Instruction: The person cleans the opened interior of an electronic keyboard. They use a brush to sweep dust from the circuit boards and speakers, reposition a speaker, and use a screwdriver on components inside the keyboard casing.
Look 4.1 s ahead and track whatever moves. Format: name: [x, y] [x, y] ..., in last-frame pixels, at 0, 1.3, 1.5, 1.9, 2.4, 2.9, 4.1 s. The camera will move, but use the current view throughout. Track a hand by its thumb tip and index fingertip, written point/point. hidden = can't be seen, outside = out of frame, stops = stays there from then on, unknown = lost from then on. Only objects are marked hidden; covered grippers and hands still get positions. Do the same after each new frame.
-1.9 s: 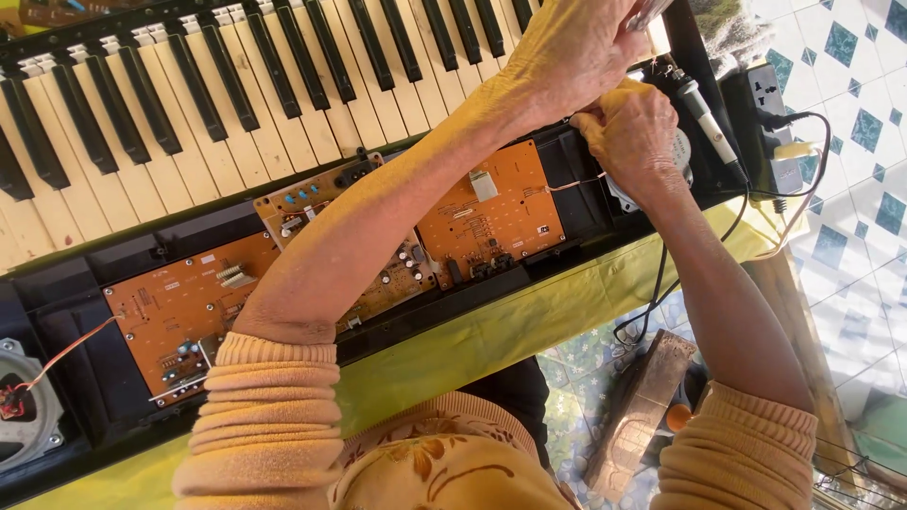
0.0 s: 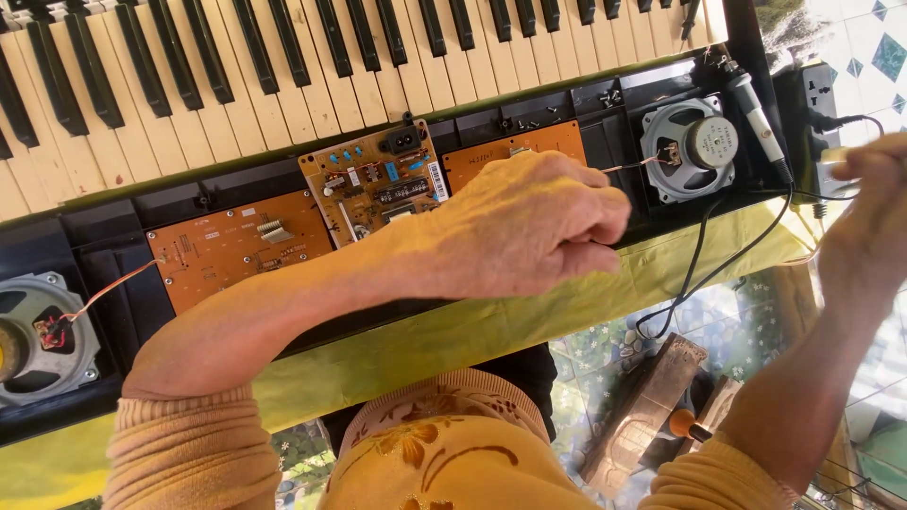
clear-handled tester screwdriver: hidden hidden hidden hidden [505, 232] [392, 233] [370, 232]
grey Yamaha speaker with labelled magnet: [689, 149] [689, 147] [687, 147] [685, 148] [685, 148] [685, 148] [673, 138]
left hand: [608, 256]/[568, 253] [484, 284]/[461, 270] [471, 294]/[452, 278] [444, 317]/[435, 293] [478, 275]/[516, 289] [389, 247]/[422, 267] [369, 248]/[404, 263]

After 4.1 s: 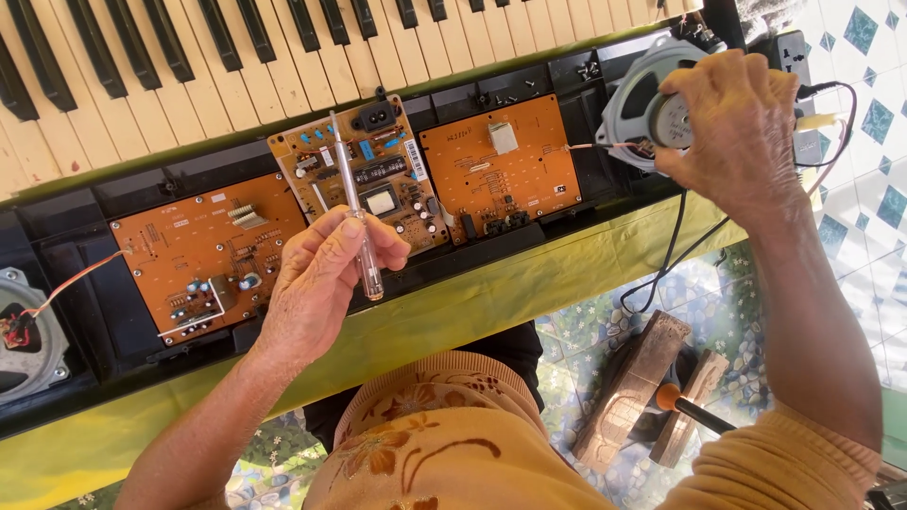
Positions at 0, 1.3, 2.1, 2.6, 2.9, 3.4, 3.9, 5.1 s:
clear-handled tester screwdriver: [354, 210] [314, 244] [315, 244] [320, 237] [325, 235] [327, 238] [335, 236] [544, 244]
grey Yamaha speaker with labelled magnet: [659, 111] [461, 60] [464, 73] [473, 68] [498, 83] [482, 104] [494, 104] [486, 102]
left hand: [354, 226]/[391, 241] [327, 251]/[366, 262] [329, 247]/[368, 262] [333, 245]/[375, 259] [339, 244]/[379, 257] [341, 251]/[382, 259] [358, 245]/[389, 244] [416, 334]/[422, 324]
right hand: [657, 147]/[673, 80] [488, 50]/[466, 88] [508, 84]/[450, 53] [513, 77]/[461, 61] [534, 128]/[491, 56] [521, 130]/[462, 74] [519, 127]/[476, 57] [561, 261]/[555, 252]

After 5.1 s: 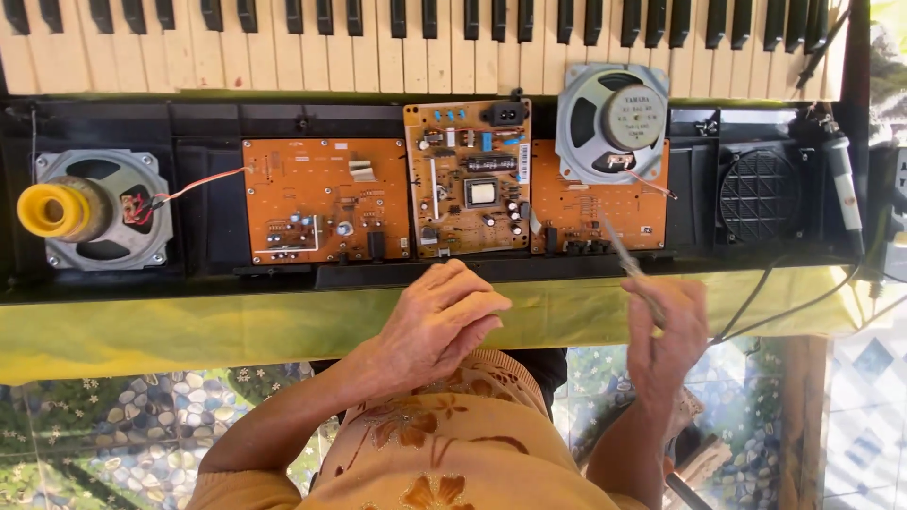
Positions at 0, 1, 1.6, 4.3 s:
clear-handled tester screwdriver: [632, 272] [581, 204] [595, 205] [595, 205]
left hand: [500, 317]/[505, 311] [476, 288]/[486, 283] [476, 283]/[483, 270] [314, 217]/[327, 199]
right hand: [639, 294]/[636, 284] [585, 234]/[583, 214] outside [760, 253]/[775, 243]

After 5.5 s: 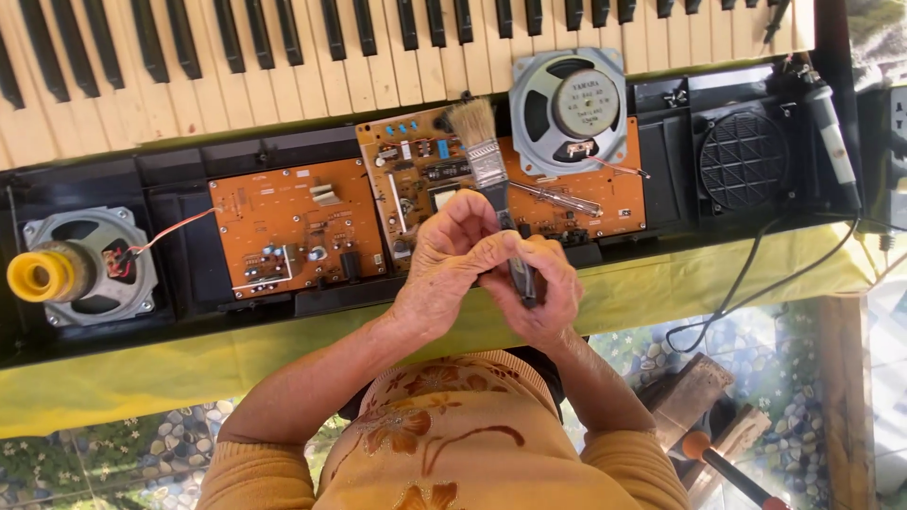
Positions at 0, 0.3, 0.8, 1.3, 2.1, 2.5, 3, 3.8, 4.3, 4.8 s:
black-handled paintbrush: [497, 198] [719, 195] [776, 67] outside outside [675, 17] outside outside outside outside
left hand: [514, 235]/[501, 228] [581, 288]/[578, 268] [587, 281]/[568, 201] [578, 281]/[572, 205] [566, 281]/[556, 204] [562, 281]/[550, 206] stops
right hand: [487, 267]/[528, 244] [754, 285]/[737, 269] [850, 62]/[821, 52] outside outside outside outside outside outside outside

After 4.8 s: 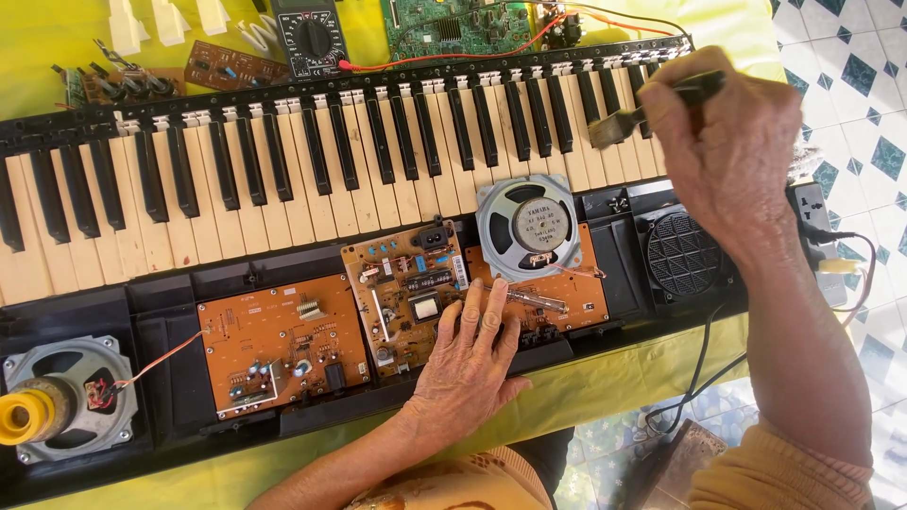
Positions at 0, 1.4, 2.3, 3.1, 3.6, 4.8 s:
black-handled paintbrush: [656, 108] [622, 218] [678, 203] [694, 252] [548, 341] [552, 321]
right hand: [650, 86]/[654, 99] [625, 209]/[625, 203] [699, 183]/[687, 188] [737, 250]/[711, 251] [547, 373]/[549, 364] [544, 333]/[540, 337]

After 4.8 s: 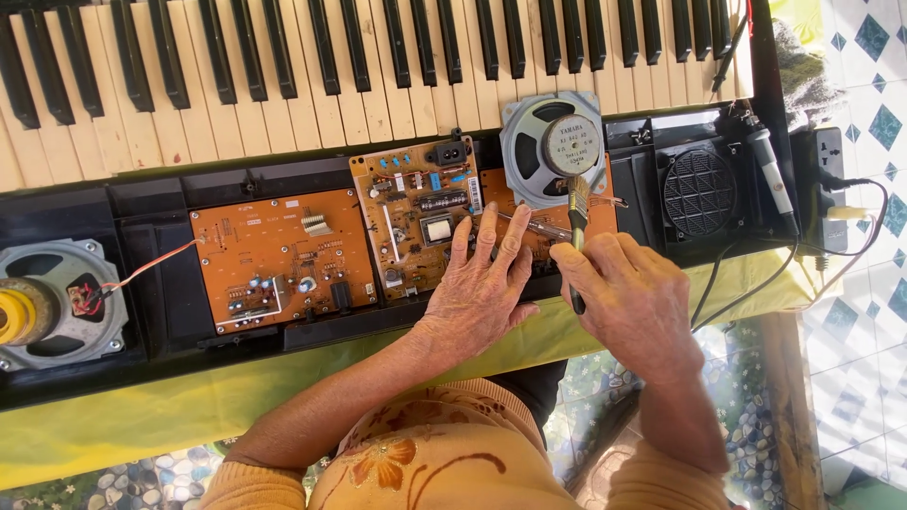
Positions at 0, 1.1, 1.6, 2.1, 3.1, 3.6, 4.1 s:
black-handled paintbrush: [578, 241] [574, 148] [578, 158] [539, 69] [579, 54] [582, 50] [537, 84]
right hand: [568, 254]/[565, 257] [558, 154]/[559, 150] [550, 170]/[551, 168] [520, 56]/[526, 67] [579, 8]/[578, 26] [578, 3]/[583, 19] [535, 69]/[533, 70]

